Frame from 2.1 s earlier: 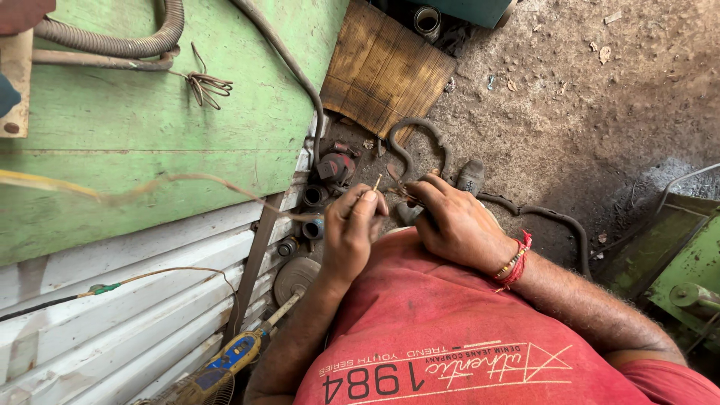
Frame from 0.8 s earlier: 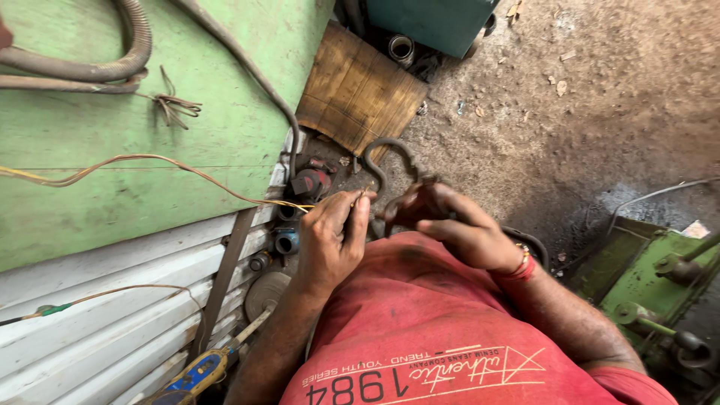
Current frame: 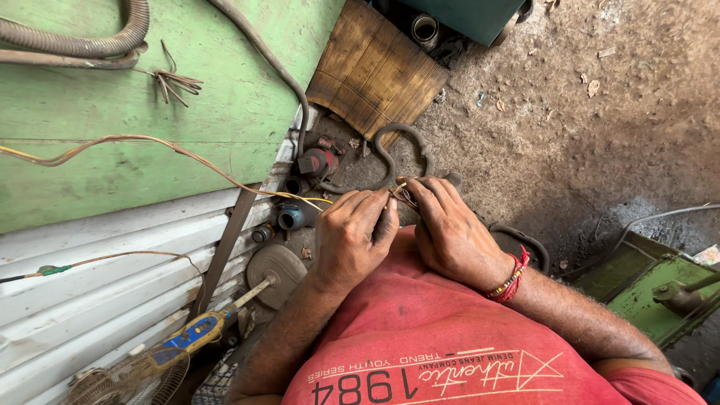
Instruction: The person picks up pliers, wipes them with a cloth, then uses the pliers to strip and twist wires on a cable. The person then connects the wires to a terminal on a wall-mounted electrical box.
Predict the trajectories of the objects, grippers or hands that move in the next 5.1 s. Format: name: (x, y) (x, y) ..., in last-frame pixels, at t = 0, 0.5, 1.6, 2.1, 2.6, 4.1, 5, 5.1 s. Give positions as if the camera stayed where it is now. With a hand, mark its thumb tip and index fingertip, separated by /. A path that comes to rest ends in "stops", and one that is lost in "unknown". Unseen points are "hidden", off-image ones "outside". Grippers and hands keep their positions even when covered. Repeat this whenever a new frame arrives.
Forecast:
dark metal wire-stripping pliers: (407, 198) (411, 196) (396, 226) (400, 228) (409, 228) (395, 237) (578, 241) (540, 213)
yellow and white wire pair: (186, 152) (200, 151) (186, 167) (196, 171) (201, 215) (182, 187) (103, 241) (94, 247)
left hand: (392, 202)/(388, 191) (397, 194)/(394, 192) (379, 234)/(380, 234) (387, 236)/(390, 237) (391, 239)/(402, 245) (377, 251)/(370, 256) (326, 263)/(317, 290) (321, 260)/(314, 288)
right hand: (425, 228)/(407, 179) (425, 220)/(413, 178) (404, 238)/(392, 194) (405, 243)/(402, 201) (415, 241)/(409, 211) (407, 249)/(395, 221) (484, 226)/(488, 213) (485, 227)/(469, 208)

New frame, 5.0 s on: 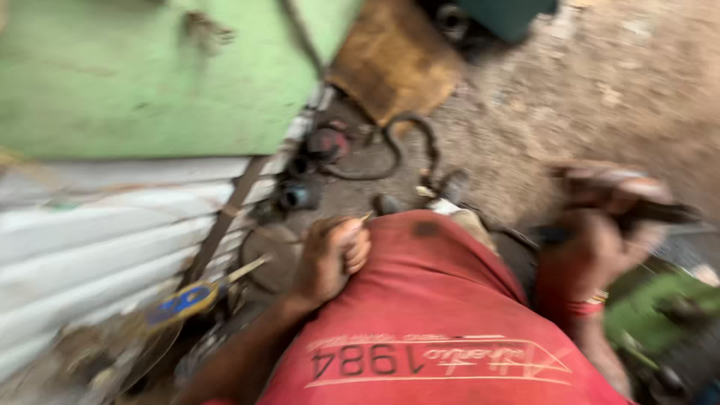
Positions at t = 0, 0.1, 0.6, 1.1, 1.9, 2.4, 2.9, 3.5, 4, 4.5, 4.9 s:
dark metal wire-stripping pliers: (636, 208) (594, 182) (419, 211) (412, 226) (411, 233) (423, 242) (433, 248) (440, 214) (412, 215) (405, 284) (393, 269)
yellow and white wire pair: (137, 159) (127, 164) (216, 134) (223, 138) (229, 135) (218, 174) (234, 182) (226, 95) (261, 47) (362, 137) (337, 111)
left hand: (359, 218)/(346, 245) (354, 214)/(343, 242) (402, 223)/(408, 225) (397, 233)/(409, 219) (399, 241)/(414, 225) (402, 246)/(385, 267) (403, 256)/(389, 276) (367, 223)/(358, 207) (305, 192)/(335, 230) (305, 229)/(307, 285) (285, 216)/(285, 269)
right hand: (530, 192)/(541, 176) (528, 196)/(517, 172) (412, 228)/(409, 200) (410, 242)/(411, 195) (411, 245)/(421, 215) (425, 247)/(421, 235) (432, 259)/(430, 253) (438, 224)/(428, 223) (405, 227)/(399, 228) (404, 290)/(402, 282) (398, 269)/(393, 263)

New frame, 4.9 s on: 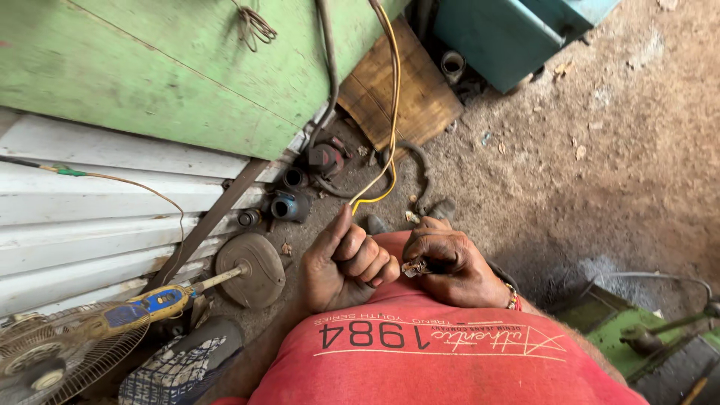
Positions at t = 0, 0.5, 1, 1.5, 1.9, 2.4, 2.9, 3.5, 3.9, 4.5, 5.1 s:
dark metal wire-stripping pliers: (417, 268) (517, 185) (398, 238) (426, 212) (427, 201) (460, 170) (489, 154) (489, 138) (486, 135) (481, 141) (484, 158)
yellow and white wire pair: (395, 113) (236, 56) (234, 70) (236, 56) (256, 47) (258, 51) (266, 42) (279, 34) (274, 36) (273, 36) (281, 40)
left hand: (330, 203)/(324, 253) (247, 171)/(270, 214) (295, 176)/(314, 216) (295, 162)/(320, 201) (317, 140)/(327, 177) (347, 142)/(375, 164) (400, 159)/(399, 145) (413, 141)/(413, 129) (411, 138)/(413, 127) (410, 133)/(412, 123) (412, 141)/(413, 132)
right hand: (422, 268)/(420, 261) (511, 183)/(502, 178) (381, 228)/(377, 211) (400, 200)/(397, 199) (397, 199)/(403, 177) (431, 178)/(431, 180) (459, 153)/(453, 156) (455, 146)/(452, 137) (450, 141)/(448, 136) (460, 132)/(451, 131) (454, 145)/(462, 128)

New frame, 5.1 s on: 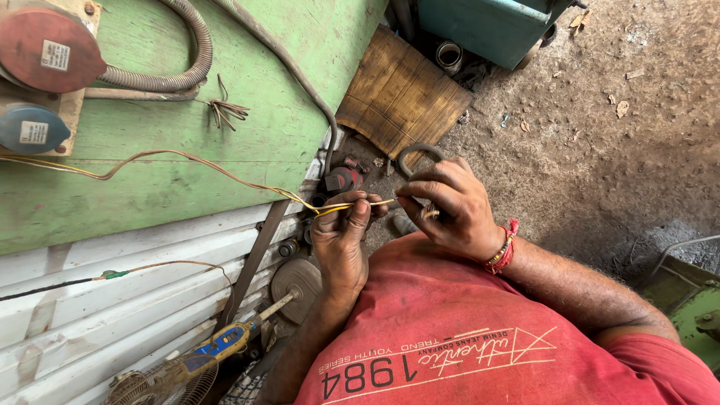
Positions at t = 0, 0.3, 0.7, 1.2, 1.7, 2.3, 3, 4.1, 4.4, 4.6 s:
dark metal wire-stripping pliers: (432, 211) (440, 205) (453, 188) (439, 208) (454, 201) (464, 191) (469, 188) (445, 198) (447, 196) (459, 194)
yellow and white wire pair: (208, 163) (207, 164) (202, 165) (214, 170) (224, 154) (222, 156) (227, 158) (220, 163) (224, 179) (225, 197)
left hand: (363, 204)/(362, 194) (369, 207)/(369, 199) (366, 199)/(364, 189) (384, 200)/(383, 193) (403, 197)/(400, 190) (393, 195)/(391, 185) (404, 196)/(404, 188) (392, 214)/(420, 215) (407, 218)/(394, 199) (388, 200)/(385, 201)
right hand: (402, 202)/(402, 189) (415, 208)/(413, 199) (415, 205)/(413, 192) (420, 199)/(424, 189) (429, 185)/(420, 181) (429, 184)/(422, 176) (431, 185)/(426, 178) (410, 205)/(410, 189) (411, 213)/(410, 204) (427, 186)/(420, 172)

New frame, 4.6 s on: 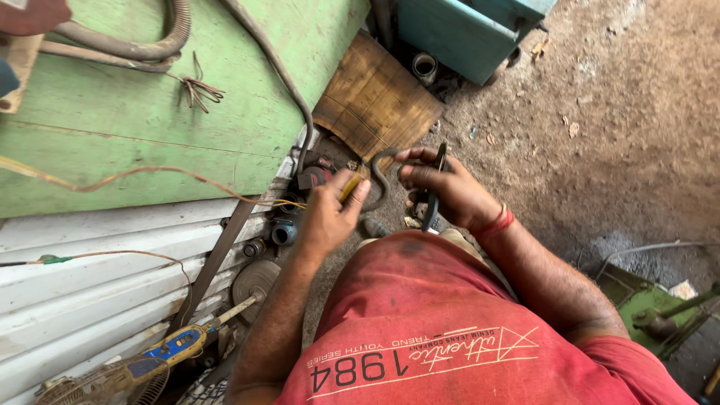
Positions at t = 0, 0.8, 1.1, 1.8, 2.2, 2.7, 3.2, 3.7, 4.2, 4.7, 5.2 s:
dark metal wire-stripping pliers: (435, 186) (417, 177) (408, 192) (386, 176) (361, 196) (327, 211) (334, 205) (357, 194) (371, 198) (373, 200) (364, 192)
yellow and white wire pair: (197, 175) (195, 171) (197, 176) (184, 171) (165, 187) (151, 155) (149, 147) (174, 139) (185, 148) stops
left hand: (367, 188)/(363, 190) (339, 175)/(348, 177) (362, 191)/(354, 182) (334, 189)/(340, 192) (284, 190)/(309, 187) (275, 186)/(295, 187) (293, 189)/(301, 189) (327, 192)/(332, 192) (333, 197)/(343, 196) (337, 185)/(348, 157) (325, 175)/(341, 169)
right hand: (406, 176)/(399, 163) (423, 190)/(412, 179) (398, 209)/(383, 199) (389, 193)/(370, 171) (364, 210)/(348, 188) (331, 234)/(311, 212) (334, 219)/(319, 194) (365, 211)/(350, 184) (382, 213)/(368, 185) (378, 213)/(366, 185) (370, 207)/(358, 177)

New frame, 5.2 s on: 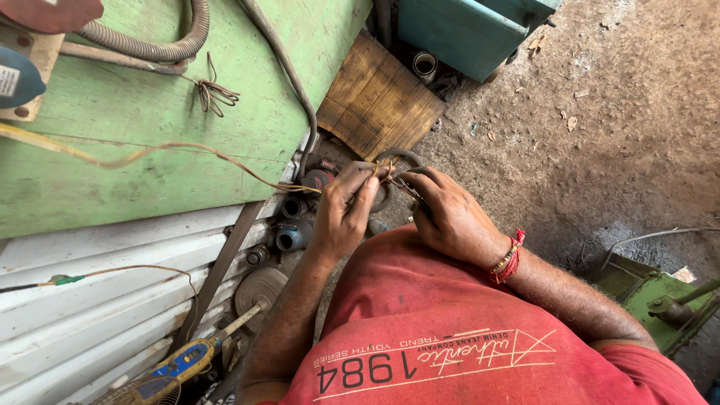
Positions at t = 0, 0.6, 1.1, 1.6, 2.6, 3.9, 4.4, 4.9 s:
dark metal wire-stripping pliers: (409, 192) (405, 180) (399, 179) (398, 182) (403, 194) (406, 197) (412, 203) (397, 207)
yellow and white wire pair: (223, 155) (218, 132) (215, 127) (220, 129) (223, 129) (214, 144) (208, 162) (204, 188)
left hand: (372, 176)/(386, 169) (383, 178)/(388, 185) (381, 179)/(383, 182) (381, 181)/(379, 192) (386, 197)/(381, 210) (384, 211)/(379, 200) (385, 200)/(378, 191) (369, 207)/(379, 212)
right hand: (416, 208)/(403, 177) (415, 194)/(406, 163) (409, 194)/(400, 157) (414, 196)/(400, 161) (415, 197)/(406, 173) (421, 204)/(409, 181) (421, 222)/(404, 211) (411, 207)/(390, 180)

